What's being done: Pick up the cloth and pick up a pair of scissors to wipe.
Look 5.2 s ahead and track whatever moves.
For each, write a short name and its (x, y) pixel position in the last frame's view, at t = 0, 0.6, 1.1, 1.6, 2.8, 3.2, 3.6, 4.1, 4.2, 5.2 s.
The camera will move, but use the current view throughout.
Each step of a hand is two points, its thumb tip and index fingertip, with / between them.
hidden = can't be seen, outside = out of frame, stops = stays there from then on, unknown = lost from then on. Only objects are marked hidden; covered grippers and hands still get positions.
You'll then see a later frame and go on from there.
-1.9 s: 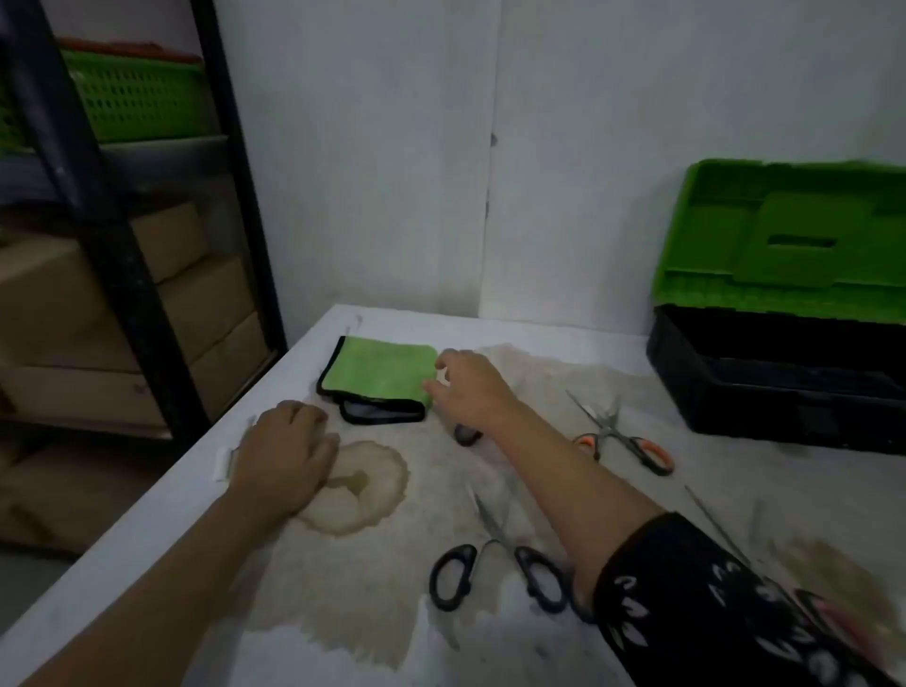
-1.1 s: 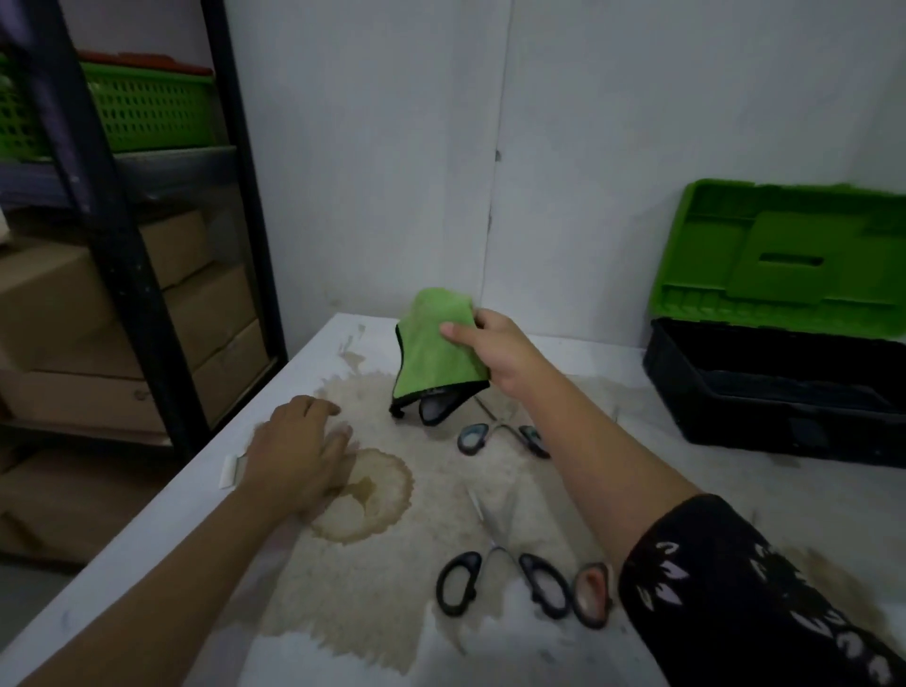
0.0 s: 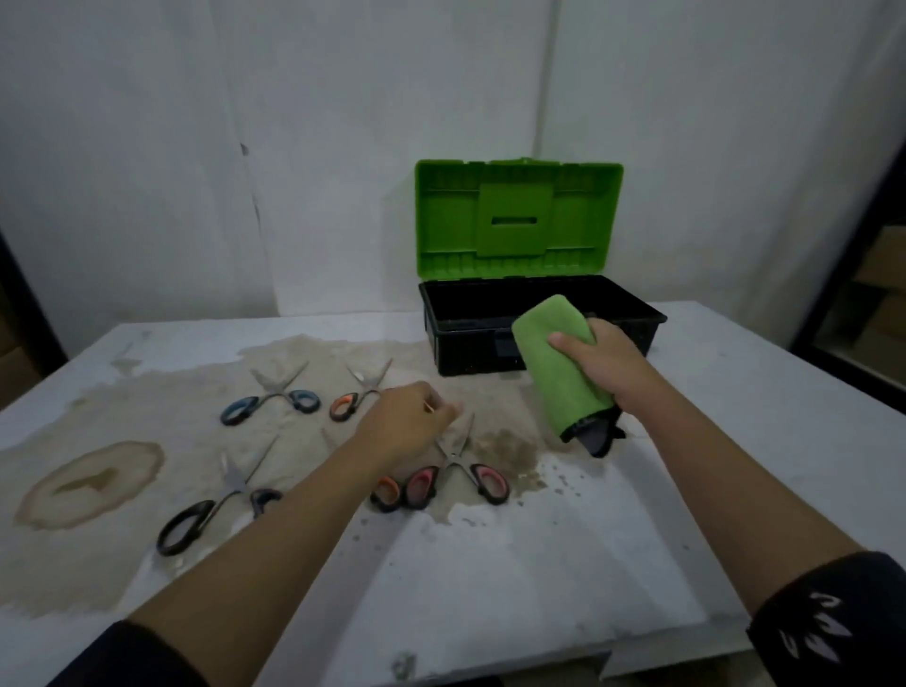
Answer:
green cloth with black trim: (565, 371) (576, 425) (562, 429) (549, 389) (482, 419) (481, 423) (485, 423) (500, 422) (512, 407) (477, 401)
scissors with pink and black handles: (453, 460) (465, 466) (461, 454) (444, 406) (451, 420) (451, 424) (446, 421) (439, 433) (435, 436) (432, 439)
left hand: (460, 397)/(440, 414) (472, 448)/(434, 461) (464, 454)/(447, 466) (446, 394)/(442, 412) (445, 398)/(442, 421) (445, 399)/(445, 421) (441, 398)/(438, 419) (439, 413)/(432, 435) (434, 420)/(429, 441) (438, 422)/(432, 441)
right hand: (548, 331)/(556, 336) (553, 399)/(575, 395) (538, 399)/(554, 396) (538, 351)/(554, 339) (461, 383)/(455, 353) (463, 399)/(459, 369) (468, 398)/(464, 372) (479, 388)/(480, 364) (496, 366)/(497, 342) (449, 381)/(447, 361)

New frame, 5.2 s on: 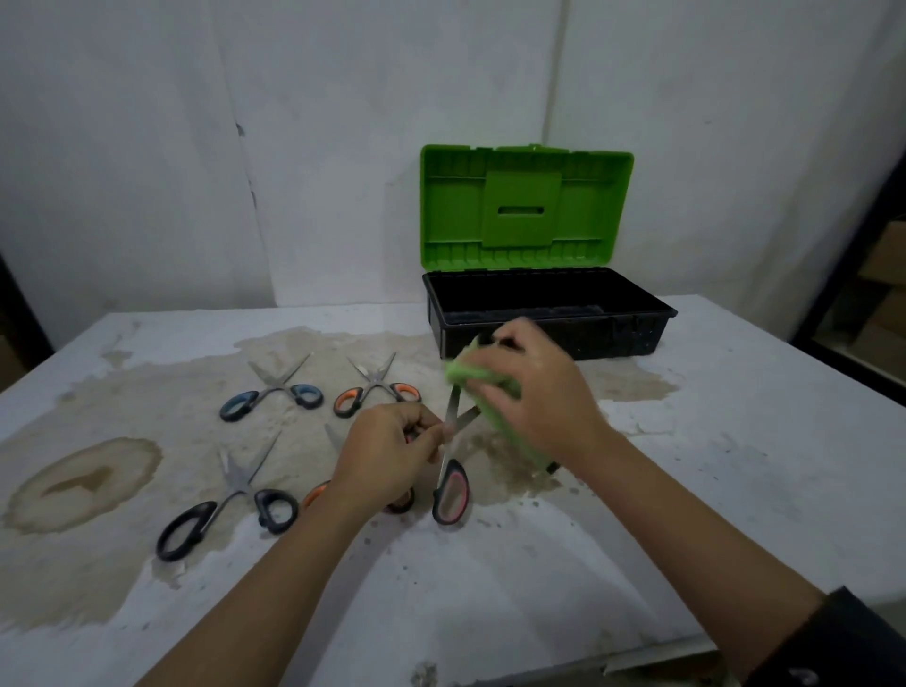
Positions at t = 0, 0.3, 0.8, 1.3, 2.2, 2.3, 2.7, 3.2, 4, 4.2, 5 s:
green cloth with black trim: (498, 401) (514, 385) (509, 387) (485, 430) (520, 389) (522, 387) (517, 369) (532, 382) (514, 366) (479, 389) (475, 386)
scissors with pink and black handles: (449, 439) (457, 443) (448, 439) (451, 436) (447, 397) (448, 391) (457, 377) (458, 394) (458, 420) (454, 440) (442, 434)
left hand: (453, 421)/(447, 441) (458, 426)/(452, 450) (454, 424)/(448, 443) (451, 409)/(447, 431) (463, 425)/(439, 403) (450, 414)/(442, 390) (448, 389)/(459, 381) (456, 389)/(461, 389) (460, 420)/(456, 409) (456, 425)/(453, 415) (443, 417)/(443, 412)
right hand: (466, 379)/(462, 357) (490, 348)/(490, 330) (480, 351)/(479, 331) (468, 400)/(462, 375) (495, 342)/(508, 341) (496, 340)/(511, 339) (499, 313)/(512, 317) (521, 354)/(508, 322) (532, 367)/(508, 334) (494, 390)/(469, 388) (491, 394)/(463, 383)

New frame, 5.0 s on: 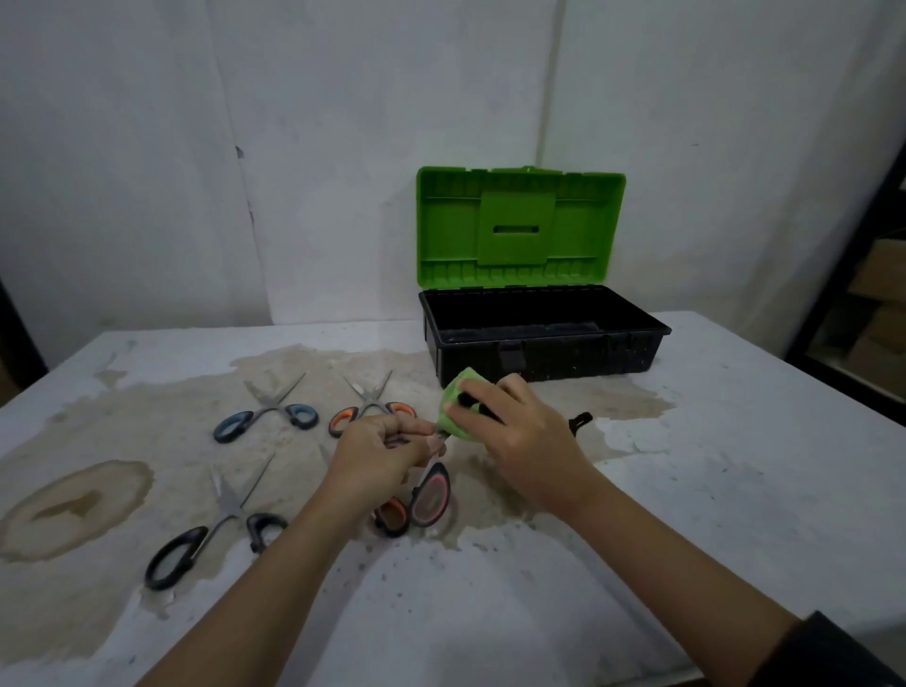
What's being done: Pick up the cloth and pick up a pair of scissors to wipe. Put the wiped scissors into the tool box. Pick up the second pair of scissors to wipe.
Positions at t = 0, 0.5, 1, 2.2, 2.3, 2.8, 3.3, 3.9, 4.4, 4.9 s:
green cloth with black trim: (470, 405) (549, 445) (569, 474) (569, 474) (569, 474) (569, 474) (569, 474) (567, 477) (537, 468) (493, 430)
scissors with pink and black handles: (436, 456) (429, 420) (445, 395) (468, 325) (462, 328) (459, 343) (449, 335) hidden hidden hidden
scissors with orange and black handles: (361, 493) (361, 493) (361, 493) (361, 493) (361, 493) (361, 493) (361, 493) (361, 493) (354, 486) (388, 446)
left hand: (438, 438)/(438, 433) (425, 413)/(423, 408) (422, 382)/(441, 378) (449, 337)/(434, 317) (448, 336)/(434, 316) (447, 338)/(435, 316) (432, 344)/(422, 322) (346, 465)/(335, 455) (343, 495)/(332, 500) (369, 451)/(380, 460)
right hand: (486, 414)/(458, 404) (537, 435)/(520, 414) (464, 411)/(458, 411) (486, 331)/(488, 334) (482, 340)/(481, 341) (475, 352)/(484, 349) (471, 304)/(474, 312) (507, 444)/(519, 405) (493, 439)/(498, 406) (463, 403)/(470, 362)

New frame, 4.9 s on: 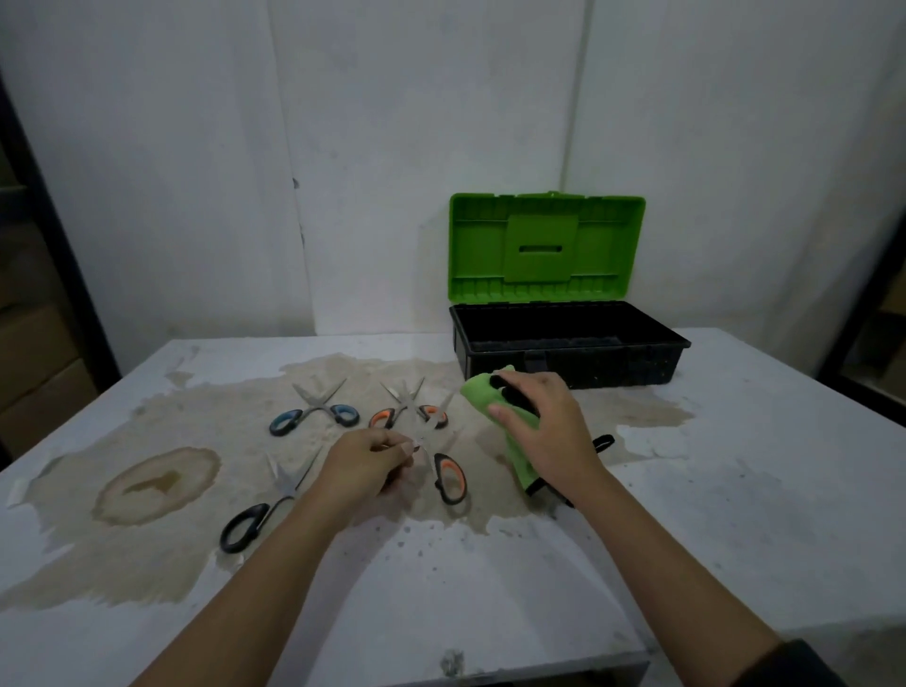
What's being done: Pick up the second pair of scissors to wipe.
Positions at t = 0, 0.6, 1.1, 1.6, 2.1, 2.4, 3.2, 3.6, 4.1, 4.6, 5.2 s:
green cloth with black trim: (518, 432) (484, 404) (486, 399) (508, 383) (482, 376) (459, 378) (459, 388) (463, 404) (502, 429) (504, 415) (516, 393)
scissors with orange and black handles: (422, 443) (438, 442) (441, 448) (430, 444) (425, 438) (435, 438) (436, 441) (427, 439) (430, 430) (433, 424) (446, 397)
left hand: (408, 443)/(418, 451) (424, 428)/(431, 433) (430, 427)/(430, 433) (424, 425)/(421, 434) (417, 423)/(414, 433) (430, 422)/(426, 436) (435, 423)/(431, 433) (421, 417)/(415, 430) (423, 420)/(416, 434) (458, 468)/(418, 412) (449, 416)/(454, 387)
right hand: (491, 403)/(498, 367) (477, 414)/(469, 388) (476, 414)/(470, 392) (497, 380)/(497, 355) (471, 382)/(466, 356) (450, 381)/(442, 367) (445, 397)/(439, 381) (451, 412)/(444, 390) (469, 381)/(479, 368) (477, 374)/(480, 374) (500, 342)/(503, 342)

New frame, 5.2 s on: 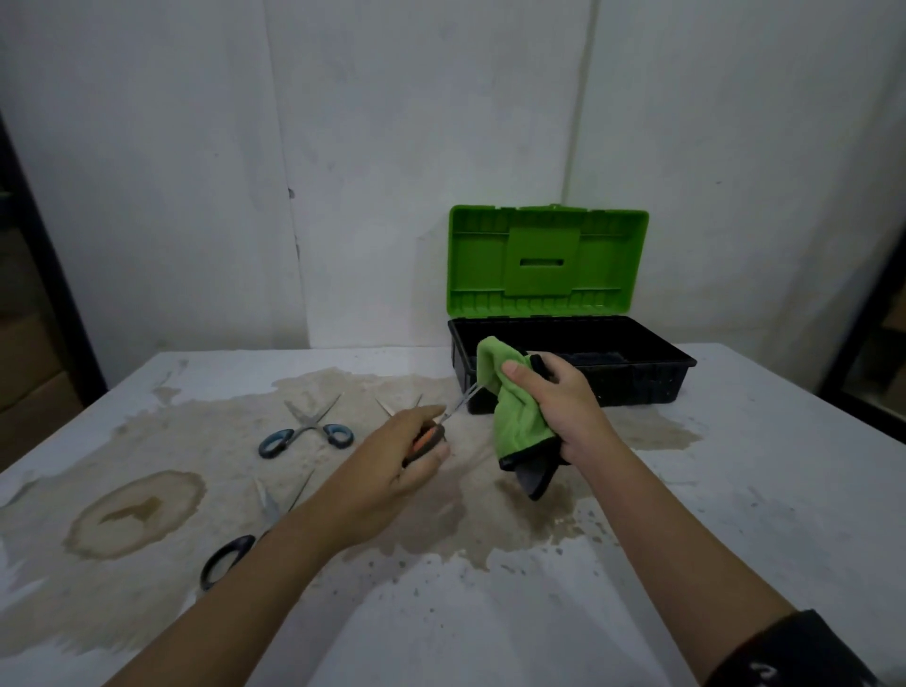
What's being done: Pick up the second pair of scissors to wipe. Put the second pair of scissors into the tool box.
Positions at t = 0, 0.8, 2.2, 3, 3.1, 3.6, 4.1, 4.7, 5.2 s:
green cloth with black trim: (518, 414) (511, 404) (511, 400) (488, 407) (501, 409) (561, 484) (574, 498) stops
scissors with orange and black handles: (444, 418) (448, 427) (437, 444) (439, 455) (434, 458) (432, 424) (525, 353) (525, 327) (528, 362)
left hand: (449, 443)/(454, 411) (426, 430)/(442, 430) (414, 443)/(428, 449) (415, 454)/(430, 460) (410, 456)/(425, 462) (413, 419)/(427, 427) (496, 356)/(511, 356) (498, 321)/(495, 319) (479, 344)/(468, 331)
right hand: (503, 363)/(506, 362) (500, 382)/(502, 358) (496, 376)/(500, 360) (472, 392)/(472, 380) (488, 380)/(492, 367) (523, 434)/(526, 416) (547, 369)/(541, 369) (543, 330)/(539, 332) (547, 369)/(543, 374)

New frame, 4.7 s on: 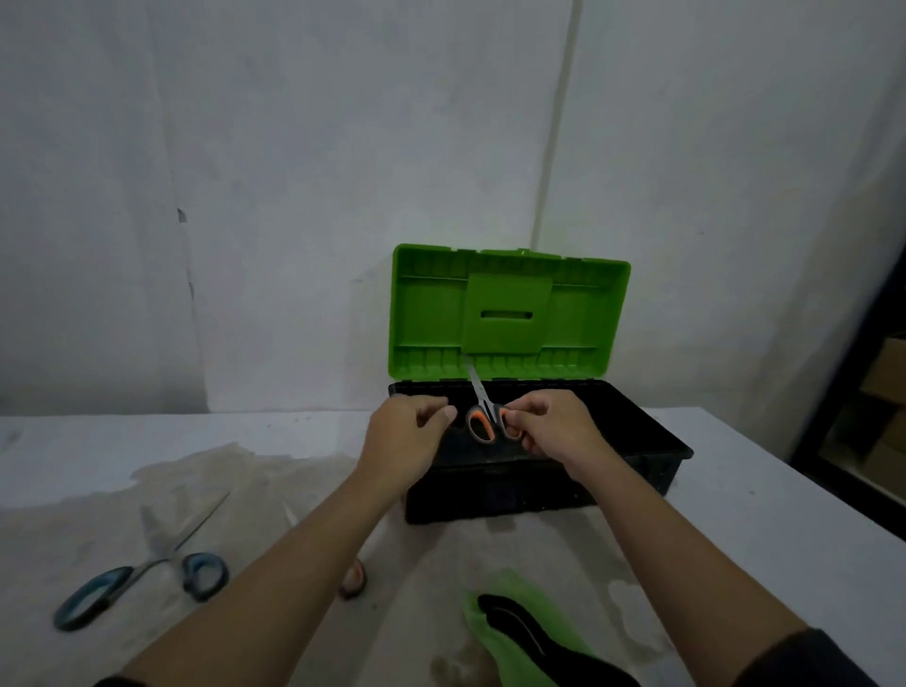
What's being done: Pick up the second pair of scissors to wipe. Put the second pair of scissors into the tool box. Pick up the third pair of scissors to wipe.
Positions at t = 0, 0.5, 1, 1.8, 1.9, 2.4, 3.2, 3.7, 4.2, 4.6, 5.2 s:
green cloth with black trim: (538, 637) (538, 637) (538, 637) (538, 637) (538, 637) (532, 617) (413, 597) (328, 589) (357, 556) (335, 550) (321, 577)
scissors with orange and black handles: (486, 407) (489, 444) (480, 458) (456, 465) hidden hidden hidden hidden hidden hidden hidden
left hand: (449, 404)/(445, 396) (419, 443)/(412, 406) (414, 440)/(413, 405) (330, 530)/(335, 485) (271, 585)/(279, 539) outside outside outside outside outside outside
right hand: (509, 412)/(503, 413) (513, 455)/(507, 460) (502, 470)/(512, 467) (475, 441)/(479, 452) (462, 496)/(467, 504) (489, 654)/(502, 577) (344, 633)/(359, 558) outside/(231, 606) (286, 643)/(295, 555) (280, 657)/(257, 577) outside/(236, 635)

